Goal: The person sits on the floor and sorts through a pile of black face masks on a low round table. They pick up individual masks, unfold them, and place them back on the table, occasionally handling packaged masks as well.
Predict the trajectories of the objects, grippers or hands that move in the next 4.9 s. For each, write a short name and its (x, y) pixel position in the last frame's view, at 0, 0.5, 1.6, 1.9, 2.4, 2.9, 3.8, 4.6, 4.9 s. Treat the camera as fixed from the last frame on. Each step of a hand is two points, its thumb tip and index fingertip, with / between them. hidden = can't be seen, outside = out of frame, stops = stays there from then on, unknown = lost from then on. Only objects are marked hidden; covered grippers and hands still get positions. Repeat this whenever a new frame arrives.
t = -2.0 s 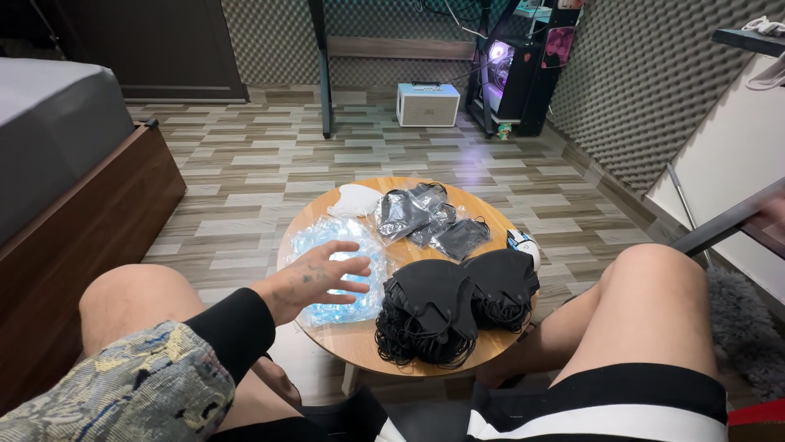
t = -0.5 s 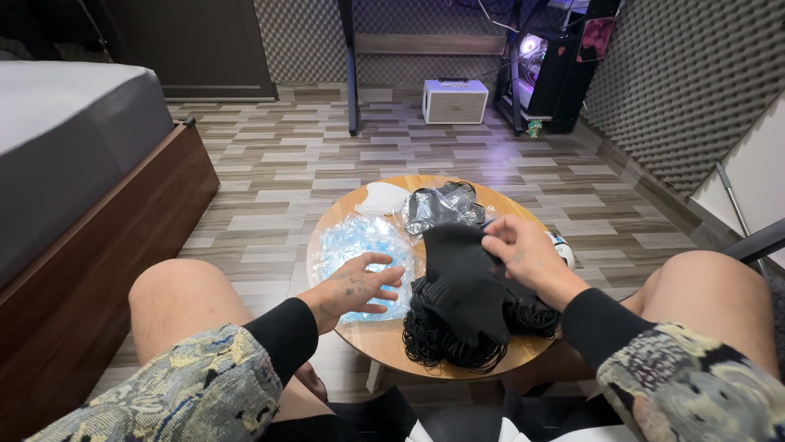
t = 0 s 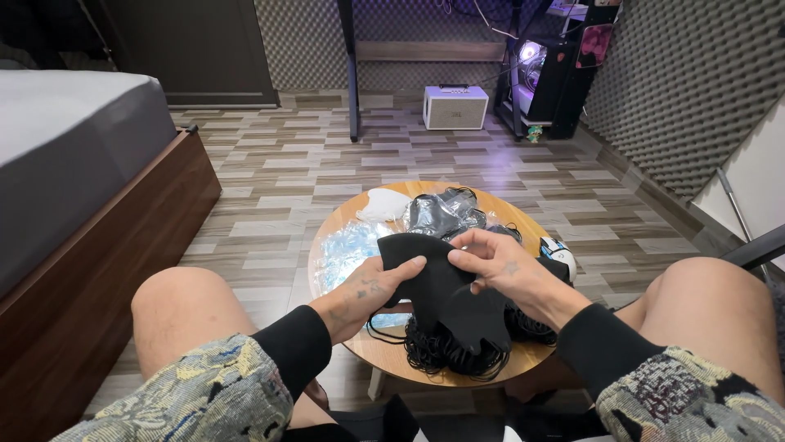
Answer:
black face mask stack: (424, 268) (418, 273) (413, 275) (413, 274) (412, 275) (411, 273) (397, 259) (422, 270) (430, 267)
black face mask: (471, 313) (471, 313) (474, 301) (477, 284) (473, 244) (478, 230) (491, 228) (432, 266) hidden
left hand: (437, 251)/(434, 268) (418, 256)/(420, 275) (413, 262)/(415, 278) (412, 260)/(416, 278) (412, 260)/(414, 277) (412, 260)/(414, 279) (400, 241)/(393, 254) (407, 226)/(412, 255) (417, 230)/(429, 259)
right hand: (449, 256)/(448, 250) (475, 302)/(485, 278) (488, 274)/(489, 271) (488, 252)/(484, 248) (493, 222)/(488, 218) (500, 209)/(496, 206) (516, 200)/(512, 200) (444, 249)/(455, 254) (441, 250)/(444, 246)

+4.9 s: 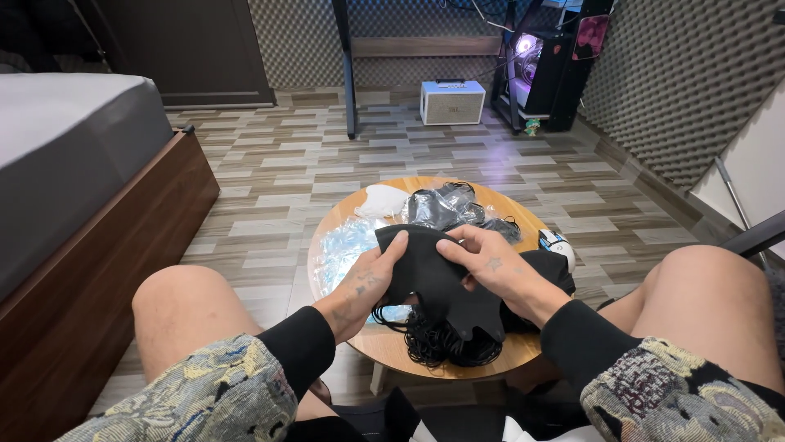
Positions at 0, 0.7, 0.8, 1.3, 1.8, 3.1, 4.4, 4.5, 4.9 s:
black face mask stack: (423, 263) (428, 262) (429, 265) (401, 246) (406, 248) (381, 233) (430, 249) (430, 251) (432, 268)
black face mask: (475, 309) (475, 309) (475, 309) (475, 309) (475, 309) (444, 247) hidden hidden hidden
left hand: (411, 227)/(424, 255) (392, 213)/(403, 219) (390, 212)/(402, 221) (393, 227)/(404, 244) (395, 230)/(403, 244) (389, 226)/(397, 238) (394, 207)/(405, 204) (394, 208)/(404, 203) (414, 227)/(427, 239)
right hand: (436, 246)/(440, 242) (443, 241)/(439, 259) (445, 241)/(438, 256) (461, 261)/(469, 257) (479, 288)/(489, 273) (475, 213)/(471, 203) (447, 224)/(442, 227) (446, 225)/(436, 230) (446, 239)/(437, 243)

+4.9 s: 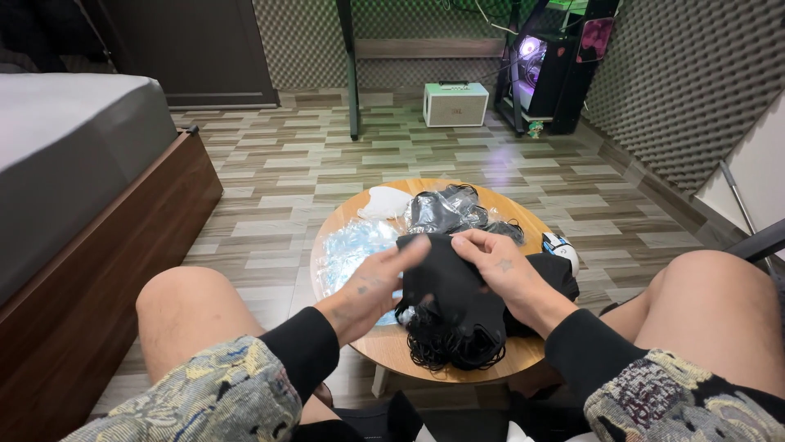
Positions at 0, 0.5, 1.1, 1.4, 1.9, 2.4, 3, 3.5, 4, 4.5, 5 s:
black face mask stack: (438, 270) (418, 269) (417, 263) (416, 264) (398, 259) (409, 267) (428, 265) (433, 273) (439, 269) (437, 267) (424, 261)
black face mask: (481, 312) (481, 312) (481, 312) (471, 280) (490, 258) (424, 264) (431, 266) hidden hidden hidden hidden
left hand: (421, 229)/(433, 241) (400, 257)/(405, 270) (398, 254)/(405, 266) (398, 253)/(403, 264) (383, 245)/(387, 257) (406, 246)/(413, 257) (421, 227)/(434, 251) (411, 236)/(423, 262) (401, 221)/(410, 228) (410, 217)/(428, 233) (412, 245)/(418, 259)
right hand: (452, 241)/(442, 245) (470, 276)/(472, 269) (481, 280)/(487, 274) (473, 252)/(477, 248) (503, 228)/(504, 227) (438, 231)/(439, 228) (444, 236)/(449, 235) (446, 237)/(438, 245) (450, 237)/(435, 240) (453, 234)/(438, 233) (472, 270)/(473, 261)

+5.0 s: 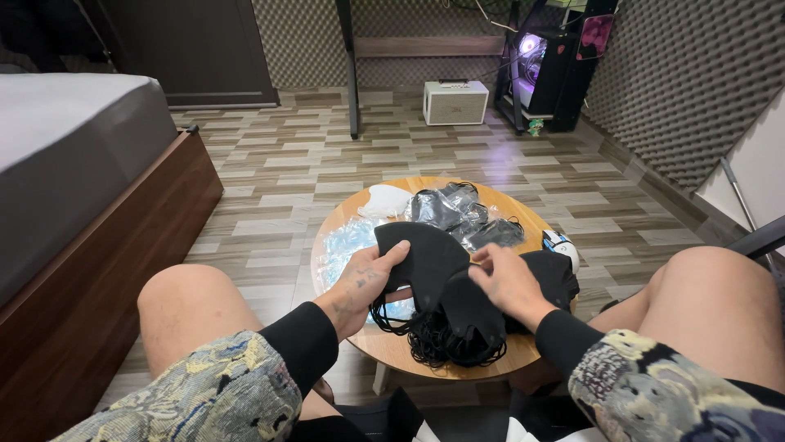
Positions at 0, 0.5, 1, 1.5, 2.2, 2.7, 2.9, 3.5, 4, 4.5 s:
black face mask stack: (424, 257) (422, 256) (422, 257) (402, 247) (417, 251) (429, 257) (435, 255) stops
black face mask: (473, 306) (473, 306) (475, 280) (490, 258) (435, 259) (439, 260) hidden hidden hidden hidden
left hand: (412, 240)/(418, 255) (409, 241)/(415, 256) (411, 242)/(416, 256) (392, 233)/(399, 245) (416, 234)/(423, 254) (426, 226)/(437, 250) (431, 226)/(441, 250) (418, 216)/(431, 237) (407, 210)/(417, 207) (411, 209)/(423, 212)
right hand: (472, 266)/(473, 257) (479, 289)/(488, 272) (483, 259)/(488, 254) (503, 235)/(500, 229) (447, 239)/(445, 228) (446, 227)/(451, 226) (447, 226)/(453, 222) (447, 226)/(446, 226) (456, 233)/(448, 241) (448, 232)/(439, 241)

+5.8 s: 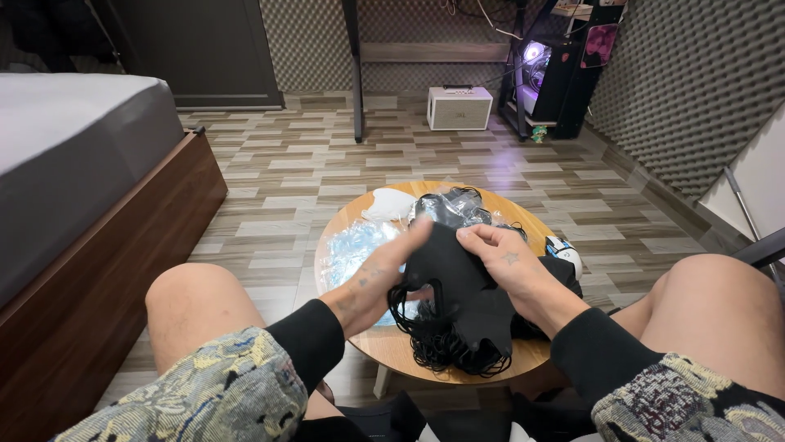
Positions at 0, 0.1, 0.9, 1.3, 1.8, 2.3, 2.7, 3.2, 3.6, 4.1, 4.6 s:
black face mask stack: (444, 264) (442, 261) (437, 264) (417, 255) (408, 254) (407, 253) (398, 251) (393, 240) (423, 258) (433, 255) (440, 244)
black face mask: (487, 319) (487, 319) (487, 319) (487, 319) (487, 319) (475, 296) (507, 265) (441, 255) hidden hidden hidden
left hand: (424, 210)/(442, 224) (448, 230)/(453, 246) (442, 254)/(445, 272) (414, 244)/(416, 260) (405, 243)/(406, 257) (405, 242)/(406, 256) (396, 237)/(396, 250) (412, 234)/(414, 252) (443, 244)/(446, 257) (430, 225)/(442, 255) (401, 194)/(412, 194)
right hand: (455, 235)/(447, 241) (454, 233)/(447, 241) (447, 234)/(440, 242) (476, 258)/(478, 264) (482, 299)/(492, 286) (476, 267)/(481, 265) (513, 229)/(512, 230) (446, 217)/(446, 222) (442, 218)/(448, 222) (447, 216)/(449, 223) (455, 216)/(443, 229)

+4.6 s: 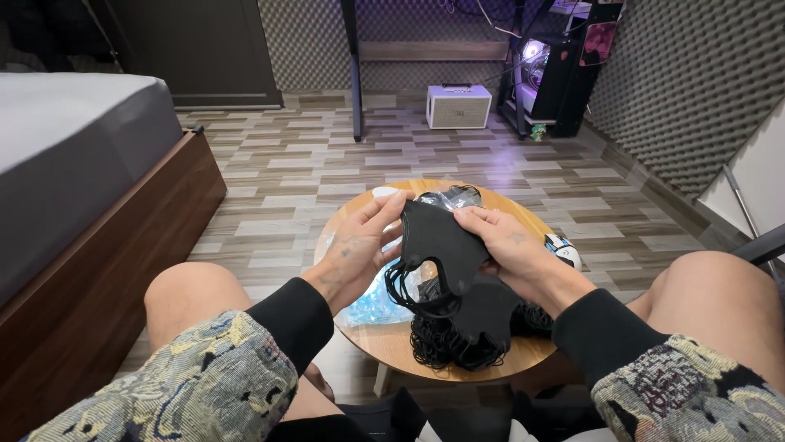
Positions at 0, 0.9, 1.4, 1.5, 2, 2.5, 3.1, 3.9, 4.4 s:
black face mask stack: (442, 242) (417, 233) (416, 235) (415, 236) (413, 238) (403, 239) (397, 236) (425, 253) (435, 247)
black face mask: (486, 309) (486, 309) (486, 309) (486, 309) (467, 289) (463, 236) (488, 245) (430, 247) hidden
left hand: (403, 192)/(413, 193) (409, 224)/(412, 235) (407, 225)/(411, 235) (407, 224)/(410, 237) (403, 228)/(407, 239) (400, 229)/(400, 241) (390, 223)/(391, 234) (418, 214)/(437, 244) (422, 213)/(434, 239)
right hand: (457, 214)/(444, 228) (482, 277)/(484, 267) (481, 293)/(490, 279) (482, 288)/(490, 280) (487, 267)/(486, 259) (472, 213)/(469, 207) (495, 207)/(488, 197) (440, 229)/(450, 224) (447, 213)/(441, 213)

